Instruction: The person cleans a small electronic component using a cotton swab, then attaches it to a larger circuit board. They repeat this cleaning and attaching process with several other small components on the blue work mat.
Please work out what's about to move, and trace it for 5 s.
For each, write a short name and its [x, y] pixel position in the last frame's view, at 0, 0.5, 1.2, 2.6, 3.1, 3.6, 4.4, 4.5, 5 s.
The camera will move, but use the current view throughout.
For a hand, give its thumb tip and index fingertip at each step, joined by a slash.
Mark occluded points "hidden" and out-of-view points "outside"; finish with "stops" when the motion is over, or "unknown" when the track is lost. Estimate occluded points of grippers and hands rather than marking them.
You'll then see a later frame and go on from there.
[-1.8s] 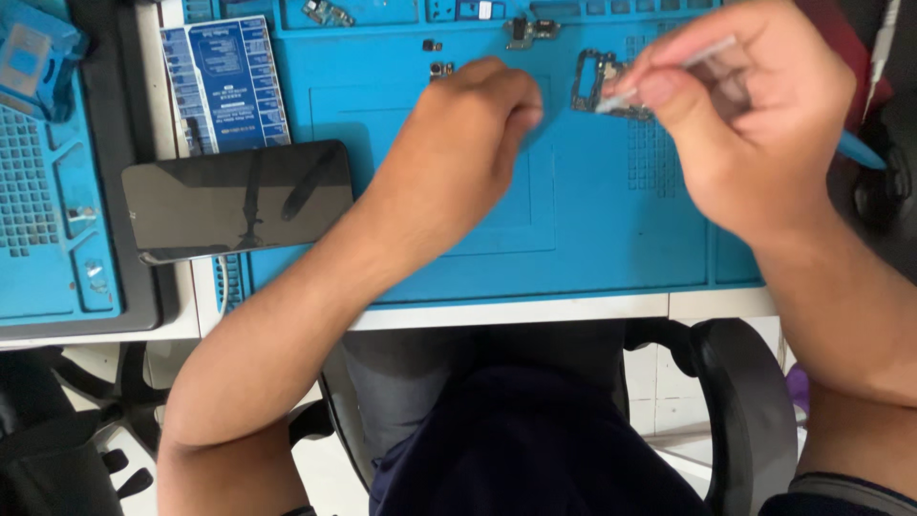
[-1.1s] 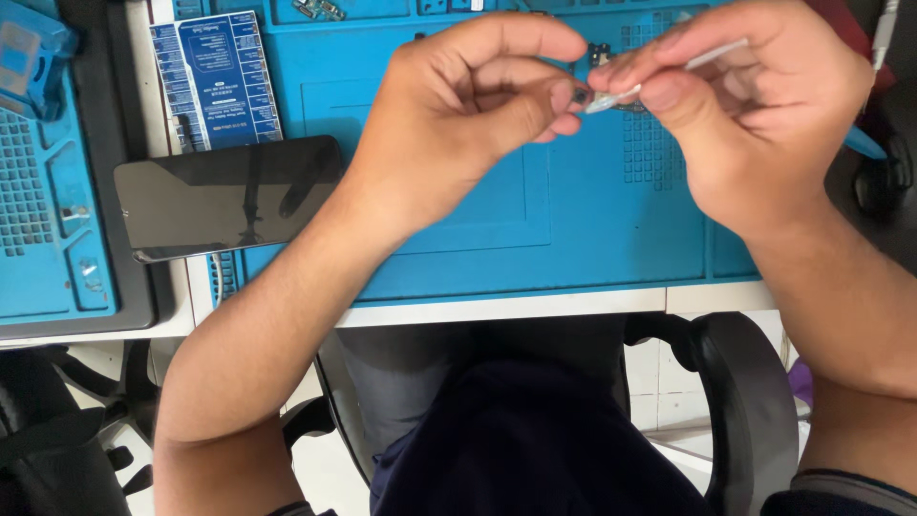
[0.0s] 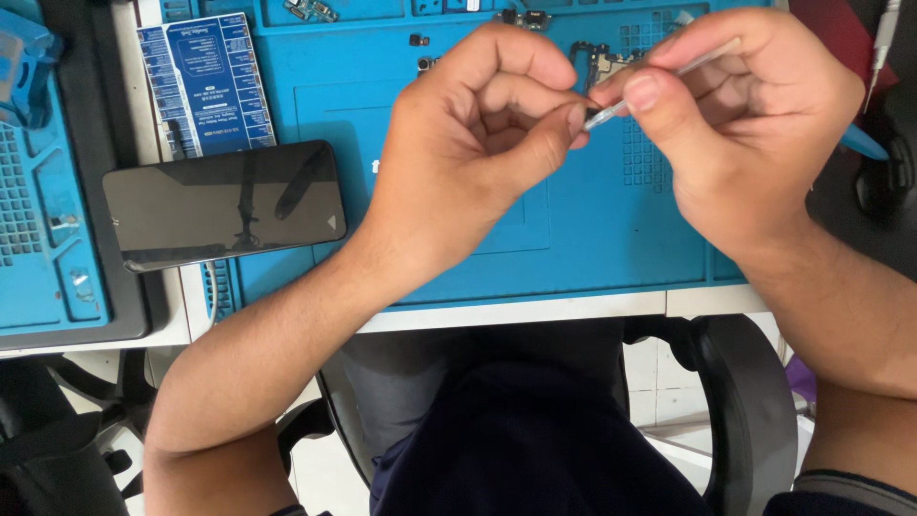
small black camera module: [589, 116] [587, 119] [591, 122] [586, 116] [585, 114] [593, 121] [598, 135] [600, 135] [605, 142]
left hand: [566, 119]/[554, 93] [567, 126]/[557, 91] [567, 124]/[555, 96] [565, 119]/[552, 97] [561, 113]/[557, 77] [574, 125]/[559, 102] [578, 142]/[554, 107] [578, 143]/[554, 107] [580, 148]/[558, 114]
right hand: [643, 79]/[659, 74] [635, 71]/[651, 68] [650, 54]/[661, 55] [652, 62]/[666, 57] [641, 87]/[657, 68] [646, 77]/[658, 64] [653, 73]/[650, 59] [654, 70]/[650, 60] [661, 64]/[655, 63]

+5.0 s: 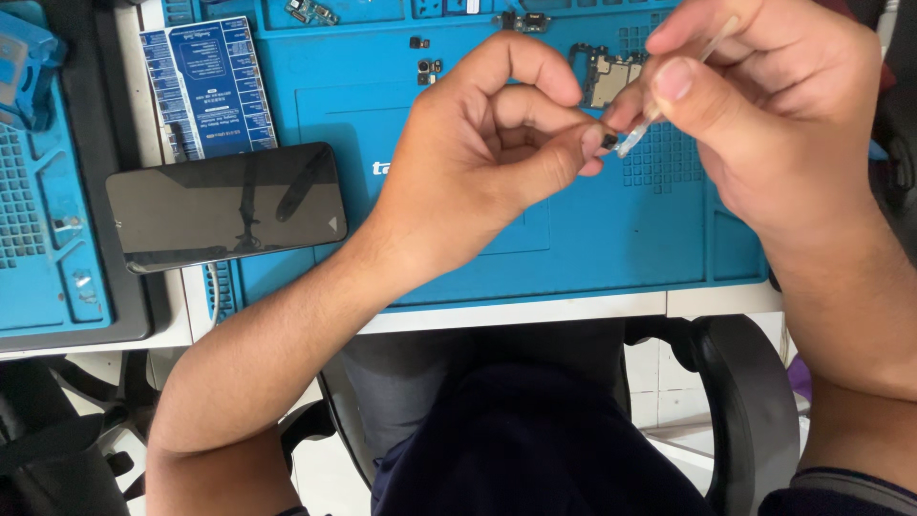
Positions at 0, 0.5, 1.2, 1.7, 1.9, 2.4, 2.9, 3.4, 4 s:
white cotton swab: [673, 89] [682, 98] [665, 91] [657, 96] [658, 99] [661, 105] [665, 107] [673, 106] [662, 108]
small black camera module: [609, 140] [610, 146] [602, 141] [601, 148] [604, 150] [609, 155] [616, 161] [609, 154] [602, 153]
left hand: [584, 147]/[562, 112] [582, 149]/[566, 108] [585, 145]/[571, 113] [592, 147]/[568, 109] [583, 156]/[566, 109] [585, 162]/[569, 109] [589, 166]/[567, 120] [582, 154]/[564, 104] [586, 156]/[556, 121]
right hand: [666, 61]/[661, 60] [676, 68]/[674, 73] [646, 89]/[652, 70] [641, 93]/[639, 39] [642, 97]/[639, 41] [645, 92]/[633, 45] [662, 100]/[638, 66] [667, 91]/[653, 76] [638, 98]/[647, 82]

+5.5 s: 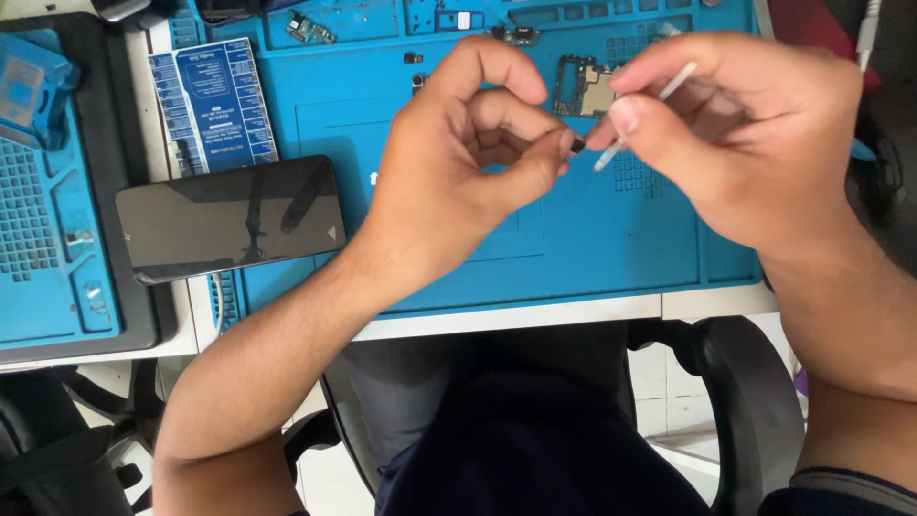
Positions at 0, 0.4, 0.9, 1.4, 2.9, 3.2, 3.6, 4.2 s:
white cotton swab: [649, 110] [663, 105] [649, 109] [647, 100] [638, 116] [646, 110] [681, 85] [643, 110]
right hand: [628, 101]/[626, 86] [646, 94]/[647, 76] [632, 94]/[639, 82] [628, 93]/[629, 74] [614, 100]/[622, 89] [630, 95]/[632, 77] [675, 79]/[672, 64] [632, 100]/[629, 77]

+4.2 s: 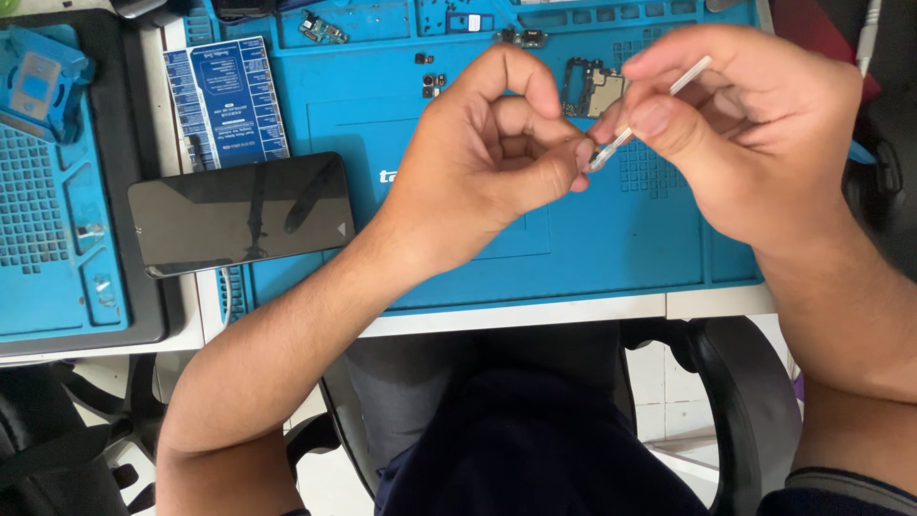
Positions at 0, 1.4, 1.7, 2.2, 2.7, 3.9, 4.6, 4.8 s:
right hand: [639, 101]/[637, 80] [640, 99]/[636, 97] [640, 90]/[637, 95] [652, 75]/[641, 87] [658, 75]/[643, 82] [655, 95]/[648, 98] [651, 109]/[649, 104] [660, 115]/[656, 107]

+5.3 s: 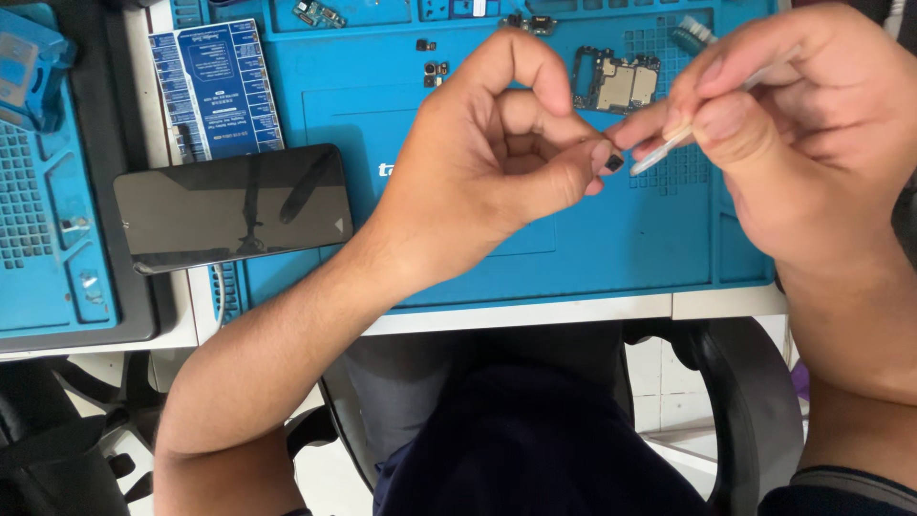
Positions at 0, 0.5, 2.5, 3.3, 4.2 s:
white cotton swab: [695, 126] [685, 137] hidden outside outside
small black camera module: [613, 162] [615, 165] [571, 69] [596, 103] [602, 84]
blue toothbrush: [698, 36] [698, 36] [698, 36] [732, 146] [809, 56]
left hand: [589, 165]/[551, 120] [600, 171]/[566, 127] [541, 62]/[514, 30] [577, 102]/[552, 59] [577, 79]/[549, 38]
right hand: [714, 102]/[716, 92] [658, 128]/[673, 107] [832, 8]/outside [814, 111]/[784, 105] [782, 79]/[803, 54]

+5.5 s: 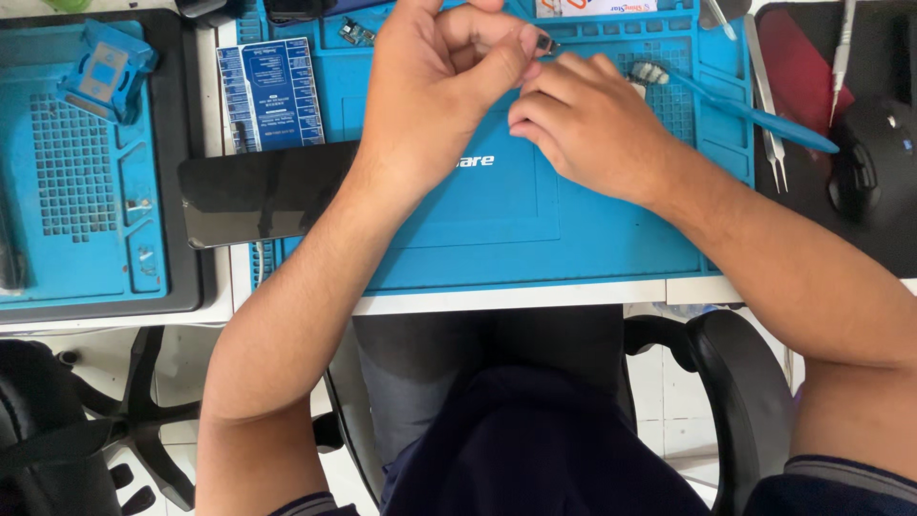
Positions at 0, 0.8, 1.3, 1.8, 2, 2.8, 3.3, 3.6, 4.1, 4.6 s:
small black camera module: [543, 43] [566, 86] [569, 85] [572, 85] [574, 85] [578, 90] [579, 93] [581, 99] [580, 103] [580, 110]
left hand: [515, 42]/[498, 13] [548, 83]/[528, 48] [551, 84]/[531, 57] [554, 82]/[533, 59] [557, 83]/[537, 53] [556, 85]/[537, 60] [557, 87]/[542, 65] [558, 87]/[544, 67] [553, 85]/[564, 80] [554, 91]/[566, 89]
right hand: [517, 135]/[521, 122] [580, 82]/[605, 68] [568, 95]/[608, 78] [572, 97]/[608, 73] [578, 98]/[608, 73] [584, 94]/[596, 75] [589, 97]/[595, 81] [582, 105]/[593, 81] [580, 112]/[598, 89] [573, 123]/[598, 92]

